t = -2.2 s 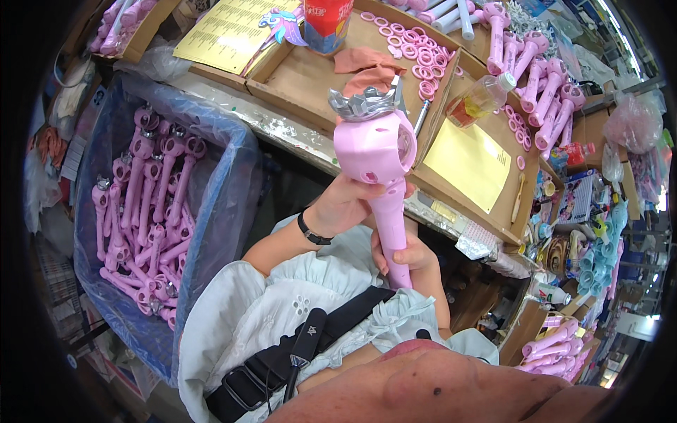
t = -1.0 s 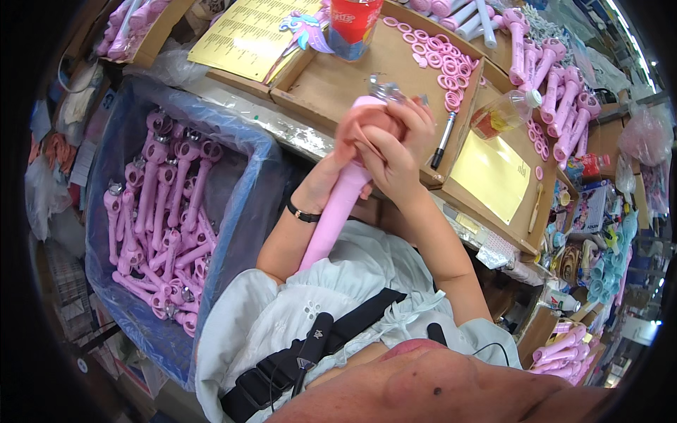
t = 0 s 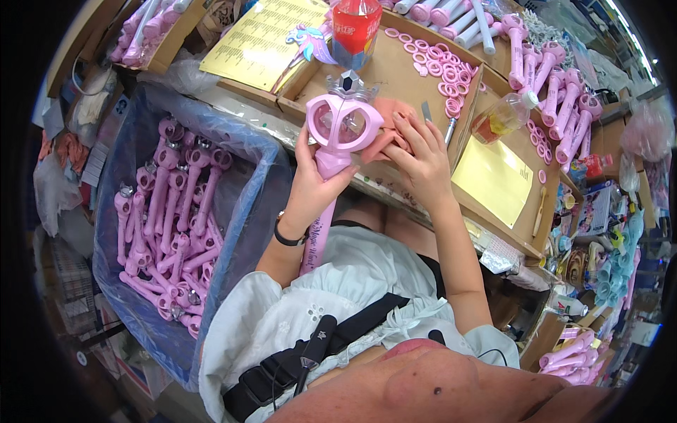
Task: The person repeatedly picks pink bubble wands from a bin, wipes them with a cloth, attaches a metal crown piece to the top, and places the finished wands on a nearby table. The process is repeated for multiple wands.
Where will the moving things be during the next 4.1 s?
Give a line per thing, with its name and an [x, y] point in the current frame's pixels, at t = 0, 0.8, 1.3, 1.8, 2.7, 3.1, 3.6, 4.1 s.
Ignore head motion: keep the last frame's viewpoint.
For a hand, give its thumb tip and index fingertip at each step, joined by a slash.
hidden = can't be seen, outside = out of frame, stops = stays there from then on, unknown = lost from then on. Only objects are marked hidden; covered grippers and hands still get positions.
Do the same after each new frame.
pink bubble wand with silver crown: [331, 169] [402, 173] [358, 150] [365, 156] [377, 162] [378, 167] [374, 154] [353, 169]
orange cloth: [389, 125] [422, 129] stops
left hand: [354, 170]/[316, 121] [401, 199]/[362, 138] [335, 155]/[392, 137] [332, 149]/[386, 126] [343, 123]/[347, 93] [346, 127]/[335, 91] [360, 124]/[333, 96] [304, 156]/[358, 112]
right hand: [395, 159]/[393, 149] [394, 192]/[422, 161] [355, 252]/[357, 224] [363, 247]/[374, 229] [380, 265]/[377, 248] [401, 274]/[382, 257] [390, 238]/[406, 209] [373, 261]/[379, 226]

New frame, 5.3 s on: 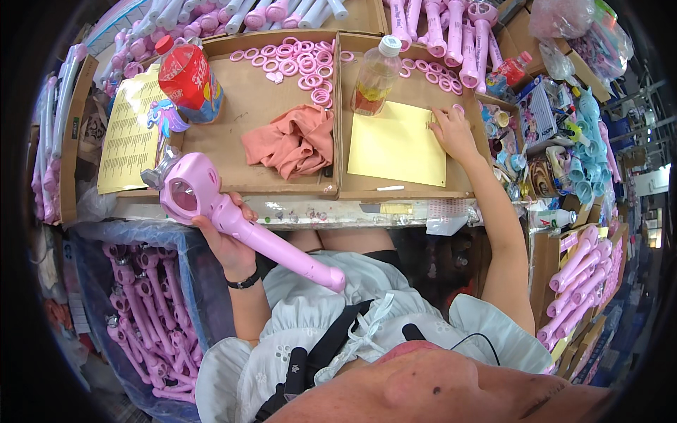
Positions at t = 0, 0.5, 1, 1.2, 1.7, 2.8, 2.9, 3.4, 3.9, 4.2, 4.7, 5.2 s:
right hand: [432, 126]/[435, 110] [431, 126]/[434, 113] [433, 126]/[431, 111] [434, 126]/[432, 111] [430, 112]/[426, 102] [432, 113]/[427, 101] [432, 114]/[427, 104] [431, 117]/[434, 108] [433, 123]/[441, 106] stops

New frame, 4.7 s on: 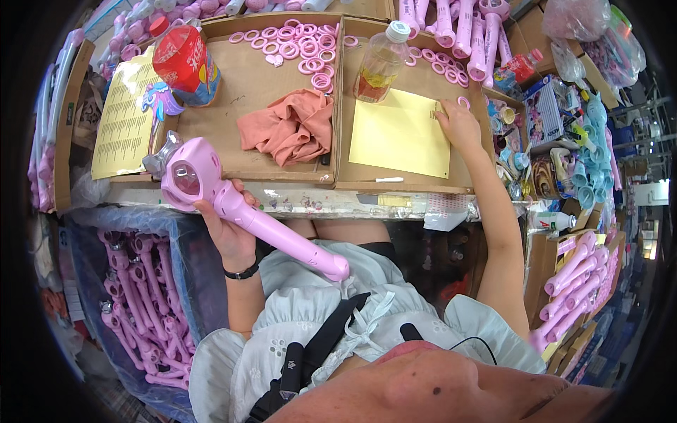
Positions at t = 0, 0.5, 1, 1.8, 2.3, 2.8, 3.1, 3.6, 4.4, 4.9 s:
pink bubble wand with silver crown: [240, 211] [240, 212] [238, 227] [246, 221] [254, 228] [251, 230] [251, 231] [250, 233] [254, 265] [213, 171]
clear printed label sticker: [435, 111] [436, 112] [481, 109] [349, 253] [285, 236] [281, 238] [280, 238] [281, 238] [304, 228] [273, 261]
left hand: [193, 205]/[222, 169] [192, 205]/[221, 169] [191, 238]/[224, 188] [195, 253]/[216, 202] [211, 250]/[227, 210] [211, 255]/[224, 213] unknown
right hand: [437, 114]/[444, 103] [436, 114]/[442, 111] [501, 98]/[484, 107] [412, 204]/[418, 197] [350, 204]/[354, 201] [347, 208]/[352, 205] [343, 211]/[352, 207] [342, 212]/[352, 208] [328, 205]/[342, 197] [329, 242]/[328, 205]

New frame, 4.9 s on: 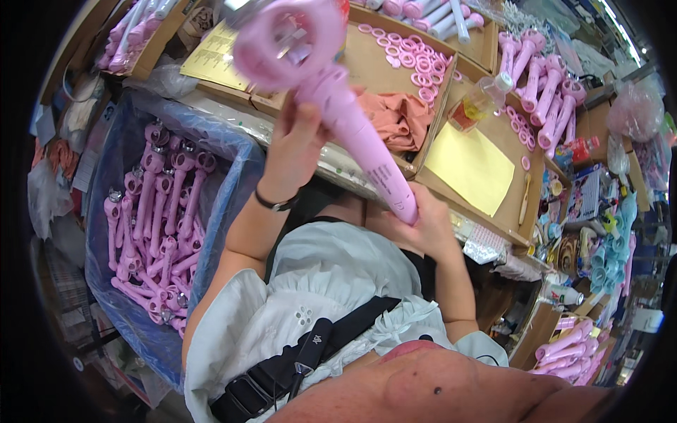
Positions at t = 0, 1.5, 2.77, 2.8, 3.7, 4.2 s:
pink bubble wand with silver crown: [336, 106] [442, 105] [381, 105] [380, 104] [414, 103] [398, 120]
clear printed label sticker: [382, 181] hidden [396, 166] [397, 166] [424, 169] [406, 184]
left hand: [297, 104]/[323, 77] [430, 207]/[446, 161] [380, 101]/[391, 93] [370, 94]/[387, 88] [398, 103]/[392, 78] [410, 124]/[399, 98]
right hand: [391, 217]/[404, 185] [405, 231]/[410, 208] [389, 216]/[400, 193] [390, 216]/[400, 193] [410, 215]/[422, 195] [390, 230]/[403, 212]

